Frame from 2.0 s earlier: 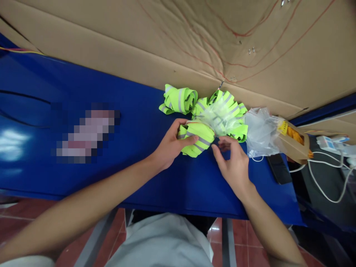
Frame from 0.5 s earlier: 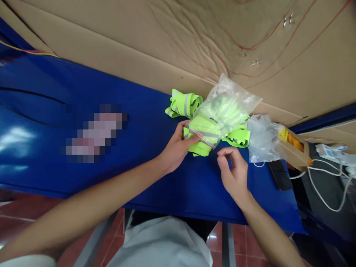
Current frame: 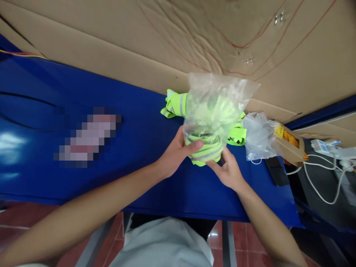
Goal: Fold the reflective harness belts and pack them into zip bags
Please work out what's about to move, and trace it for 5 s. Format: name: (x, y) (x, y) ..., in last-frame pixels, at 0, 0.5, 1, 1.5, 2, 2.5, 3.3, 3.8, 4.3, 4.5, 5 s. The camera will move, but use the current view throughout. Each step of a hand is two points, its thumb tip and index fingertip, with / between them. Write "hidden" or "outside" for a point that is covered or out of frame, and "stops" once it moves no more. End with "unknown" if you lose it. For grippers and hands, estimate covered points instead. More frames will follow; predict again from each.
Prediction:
folded neon reflective harness belt: (205, 145) (211, 142) (205, 138) (195, 138) (199, 168) (181, 176) (184, 166) (186, 163) (187, 167) stops
clear zip bag: (216, 111) (201, 112) (197, 111) (196, 140) (206, 179) (187, 174) (187, 159) (189, 155) (189, 159) stops
left hand: (204, 141)/(200, 131) (214, 144)/(216, 137) (214, 148)/(209, 129) (218, 153)/(223, 155) (220, 189)/(224, 160) (198, 157)/(192, 164) (195, 132)/(201, 139) (184, 126)/(194, 130) (188, 128)/(197, 134) (186, 129)/(195, 134) (184, 128)/(194, 130)
right hand: (206, 159)/(208, 142) (215, 148)/(215, 134) (212, 148)/(212, 133) (199, 155)/(214, 138) (214, 162)/(209, 162) (203, 166)/(198, 163) (218, 149)/(218, 151) (220, 148)/(220, 149) (219, 146)/(221, 150) (218, 147)/(219, 152) (217, 149)/(218, 151)

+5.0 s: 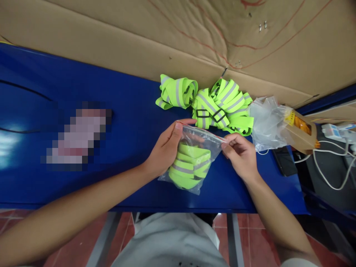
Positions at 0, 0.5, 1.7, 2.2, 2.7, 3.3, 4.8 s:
folded neon reflective harness belt: (189, 166) (189, 167) (192, 172) (191, 175) (191, 175) (192, 184) (195, 158)
clear zip bag: (191, 158) (191, 158) (194, 164) (193, 166) (192, 168) (194, 178) (198, 153)
left hand: (183, 121)/(194, 122) (196, 133)/(198, 124) (193, 130)/(202, 133) (192, 131)/(202, 134) (196, 133)/(205, 136) (203, 143)/(211, 146) (206, 156)/(195, 120)
right hand: (222, 143)/(223, 145) (223, 141)/(225, 145) (220, 147)/(222, 150) (215, 149)/(217, 150) (214, 150)/(216, 152) (209, 152)/(210, 155) (225, 140)/(219, 143)

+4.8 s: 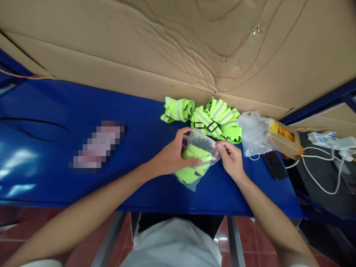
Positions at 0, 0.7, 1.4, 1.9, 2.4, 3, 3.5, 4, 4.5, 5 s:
folded neon reflective harness belt: (194, 163) (124, 101) stops
clear zip bag: (196, 158) (124, 98) stops
neon reflective harness belt with black buckle: (178, 110) (178, 110) (178, 160) (183, 195) (188, 195) (191, 191) (189, 176) (195, 174) (187, 170) (190, 182)
left hand: (201, 158)/(192, 131) (170, 113)/(169, 93) (179, 143)/(186, 138) (197, 170)/(198, 171) (200, 165)/(202, 178) (200, 191)/(214, 169) (197, 151)/(194, 159) (198, 179)/(204, 140) (188, 139)/(188, 145) (193, 163)/(193, 151)
right hand: (216, 145)/(212, 149) (207, 153)/(202, 154) (199, 164)/(206, 140) (194, 205)/(184, 178) (201, 179)/(194, 172) (199, 160)/(195, 156) (206, 165)/(203, 143) (207, 151)/(205, 158) (199, 166)/(209, 136) (199, 164)/(198, 153)

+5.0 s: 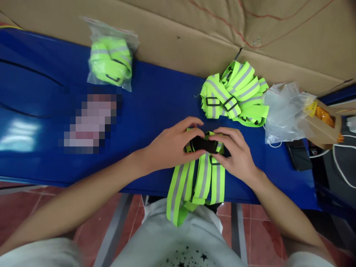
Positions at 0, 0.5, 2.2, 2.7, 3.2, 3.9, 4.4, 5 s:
neon reflective harness belt with black buckle: (198, 169) (194, 180) (188, 157) (208, 155) (227, 163) (235, 184) (228, 182) (226, 179)
left hand: (203, 150)/(204, 134) (201, 149)/(201, 141) (80, 103)/(97, 81) (174, 118)/(181, 112) (168, 123)/(168, 119) (117, 122)/(116, 92) (200, 184)/(224, 162) (207, 195)/(244, 167)
right hand: (211, 151)/(211, 137) (209, 147)/(201, 125) (235, 157)/(224, 145) (250, 164)/(242, 157) (264, 171)/(256, 164) (321, 177)/(336, 157) (253, 199)/(235, 178) (241, 190)/(223, 171)

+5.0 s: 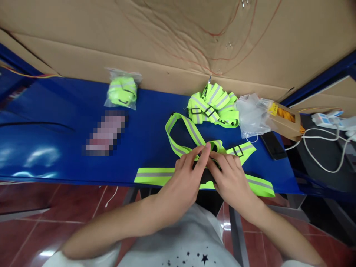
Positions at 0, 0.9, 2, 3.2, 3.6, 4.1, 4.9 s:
neon reflective harness belt with black buckle: (205, 159) (205, 189) hidden (203, 162) (193, 155) (196, 148) (218, 137)
left hand: (193, 174)/(211, 144) (212, 232)/(211, 161) unknown
right hand: (218, 169)/(203, 155) (217, 185)/(217, 148) unknown

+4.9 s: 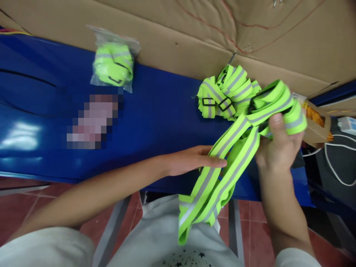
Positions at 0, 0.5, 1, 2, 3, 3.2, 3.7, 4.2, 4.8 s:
neon reflective harness belt with black buckle: (240, 145) (257, 139) (267, 147) (300, 133) (214, 155) (214, 153) (232, 164) (222, 153) (227, 147)
left hand: (231, 165)/(231, 162) (220, 149)/(219, 144) (212, 160)/(214, 149) (233, 157)/(245, 99) (227, 147)/(227, 136) (231, 153)/(232, 142) (215, 149)/(240, 172) (219, 160)/(228, 144) (228, 162)/(233, 137)
right hand: (264, 117)/(278, 108) (342, 102)/(332, 95) unknown

